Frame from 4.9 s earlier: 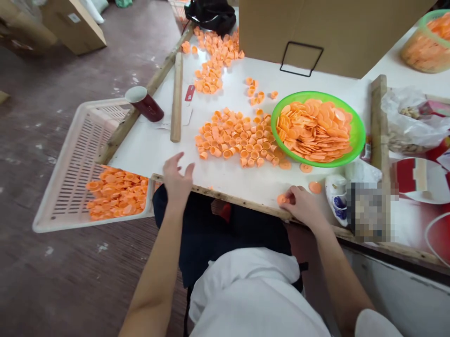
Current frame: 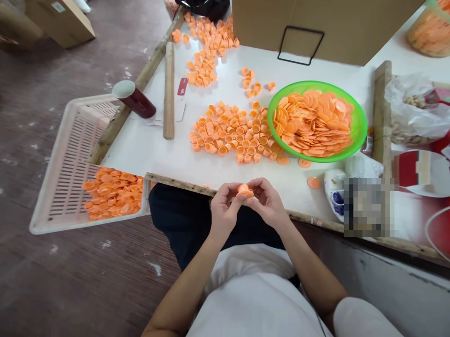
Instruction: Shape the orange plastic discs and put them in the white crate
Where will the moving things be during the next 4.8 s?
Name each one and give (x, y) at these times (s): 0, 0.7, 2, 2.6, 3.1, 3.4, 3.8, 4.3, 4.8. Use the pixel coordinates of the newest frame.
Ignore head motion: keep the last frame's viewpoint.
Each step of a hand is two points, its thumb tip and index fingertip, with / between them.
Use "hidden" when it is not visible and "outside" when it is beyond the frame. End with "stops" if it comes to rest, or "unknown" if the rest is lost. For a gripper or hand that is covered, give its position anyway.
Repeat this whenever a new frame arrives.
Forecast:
handful of orange plastic discs: hidden hidden hidden hidden hidden hidden hidden (299, 122) (294, 112)
left hand: (244, 194)/(243, 188) (243, 191)/(242, 187) (187, 189)/(177, 181) (221, 197)/(222, 204) (252, 175)/(247, 163) (271, 151)/(269, 137) (251, 146)/(252, 138) (234, 147)/(233, 142) (233, 148)/(233, 143)
right hand: (247, 199)/(249, 188) (247, 191)/(247, 188) (254, 188)/(254, 180) (252, 184)/(247, 192) (290, 152)/(302, 126) (284, 151)/(287, 130) (281, 146)/(287, 125) (291, 131)/(292, 115) (282, 125)/(280, 106)

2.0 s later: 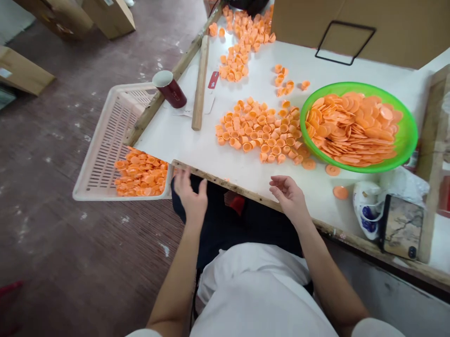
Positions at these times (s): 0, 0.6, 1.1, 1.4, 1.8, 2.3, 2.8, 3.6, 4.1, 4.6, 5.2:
handful of orange plastic discs: hidden hidden hidden hidden hidden (332, 125) (331, 114) (297, 169) (314, 175) stops
orange plastic disc: hidden hidden hidden hidden hidden hidden hidden hidden hidden (283, 177) (264, 176)
left hand: (208, 179)/(200, 170) (241, 191)/(240, 199) (274, 174)/(270, 161) (295, 152)/(295, 138) (273, 145)/(275, 137) (256, 144)/(255, 139) (254, 145)/(254, 140) (265, 153)/(266, 141) (254, 148)/(255, 147) (254, 171)/(257, 167) (254, 174)/(255, 174)
right hand: (273, 188)/(273, 179) (274, 183)/(267, 191) (316, 156)/(333, 130) (308, 155)/(315, 133) (305, 149)/(315, 127) (320, 134)/(323, 117) (312, 126)/(314, 106) (293, 176)/(291, 159) (287, 177)/(277, 167) (284, 181)/(280, 179) (268, 175)/(268, 175)

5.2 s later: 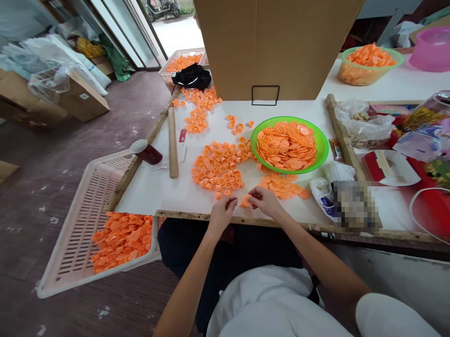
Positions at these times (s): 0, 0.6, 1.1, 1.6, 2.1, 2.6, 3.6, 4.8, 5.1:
small orange plastic cup: (231, 201) (240, 204) (245, 203) (245, 204) (244, 201) (239, 198) hidden hidden hidden
orange plastic disc: hidden hidden hidden hidden hidden hidden (264, 188) (246, 204) (242, 204)
small orange plastic cup: hidden hidden hidden hidden hidden hidden (217, 195) (242, 205) (239, 206)
left hand: (236, 201)/(238, 200) (244, 205)/(241, 205) (247, 204)/(243, 204) (248, 205)/(243, 206) (247, 204)/(242, 206) (242, 199)/(237, 201) (182, 206)/(179, 200) (244, 207)/(243, 197) (243, 207)/(238, 201)
right hand: (248, 198)/(250, 198) (242, 202)/(246, 202) (245, 200)/(248, 200) (248, 206)/(250, 200) (243, 200)/(246, 200) (242, 197)/(243, 196) (263, 192)/(262, 188) (245, 203)/(249, 203) (243, 206)/(242, 202)

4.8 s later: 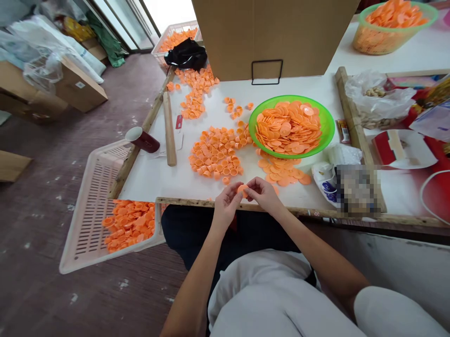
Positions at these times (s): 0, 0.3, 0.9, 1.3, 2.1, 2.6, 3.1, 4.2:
orange plastic disc: (245, 190) (241, 191) (243, 192) (251, 201) hidden hidden hidden hidden
small orange plastic cup: (240, 191) (238, 193) (240, 193) (248, 202) hidden hidden hidden hidden
orange plastic disc: (274, 189) (274, 189) (274, 189) (274, 189) (274, 191) (270, 192) (239, 191) (240, 194)
small orange plastic cup: (226, 180) (226, 180) (226, 180) (226, 180) (226, 180) (228, 179) (234, 195) (237, 195)
left hand: (242, 193)/(242, 184) (241, 193)/(237, 188) (241, 194)/(236, 188) (256, 202)/(249, 201) unknown
right hand: (244, 189)/(248, 189) (242, 192)/(241, 189) (242, 193)/(242, 187) (251, 182)/(249, 197) (271, 188)/(271, 187) (270, 192)/(275, 190) (240, 190)/(245, 187) (240, 197)/(242, 194)

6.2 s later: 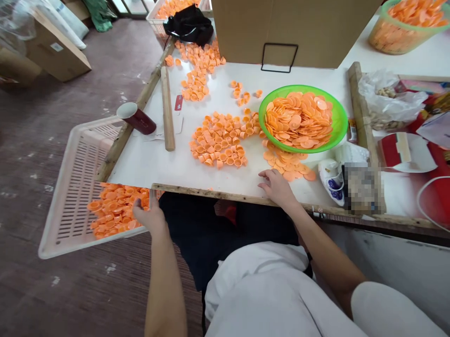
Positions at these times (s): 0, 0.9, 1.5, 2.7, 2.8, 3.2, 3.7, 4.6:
orange plastic disc: hidden (269, 180) (249, 184) (242, 189) (242, 189) (241, 189) (241, 192) (247, 194)
small orange plastic cup: hidden (226, 178) (241, 185) (240, 191) (239, 191) (239, 191) (239, 194) (242, 192)
right hand: (260, 184)/(259, 177) (272, 180)/(267, 173) (252, 180)/(246, 176) (243, 189)/(243, 186) (242, 189)/(243, 187) (243, 190)/(243, 185) (245, 194)/(243, 187) (249, 183)/(244, 188)

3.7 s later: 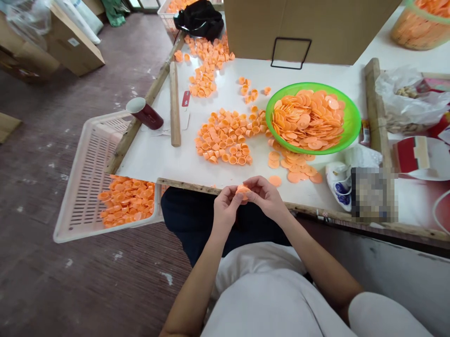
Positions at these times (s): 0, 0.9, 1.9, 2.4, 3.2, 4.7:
orange plastic disc: (243, 191) (249, 193) (256, 197) (255, 196) (251, 196) (238, 182)
small orange plastic cup: (241, 193) (245, 191) (248, 194) (248, 195) (246, 196) (236, 184)
left hand: (242, 193)/(244, 191) (250, 193)/(246, 195) (254, 201)/(250, 198) (255, 200)/(250, 201) (256, 199)/(249, 200) (235, 185)/(237, 184)
right hand: (248, 193)/(246, 186) (252, 182)/(247, 187) (255, 182)/(249, 190) (258, 181)/(255, 193) (254, 181)/(248, 188) (236, 187)/(237, 180)

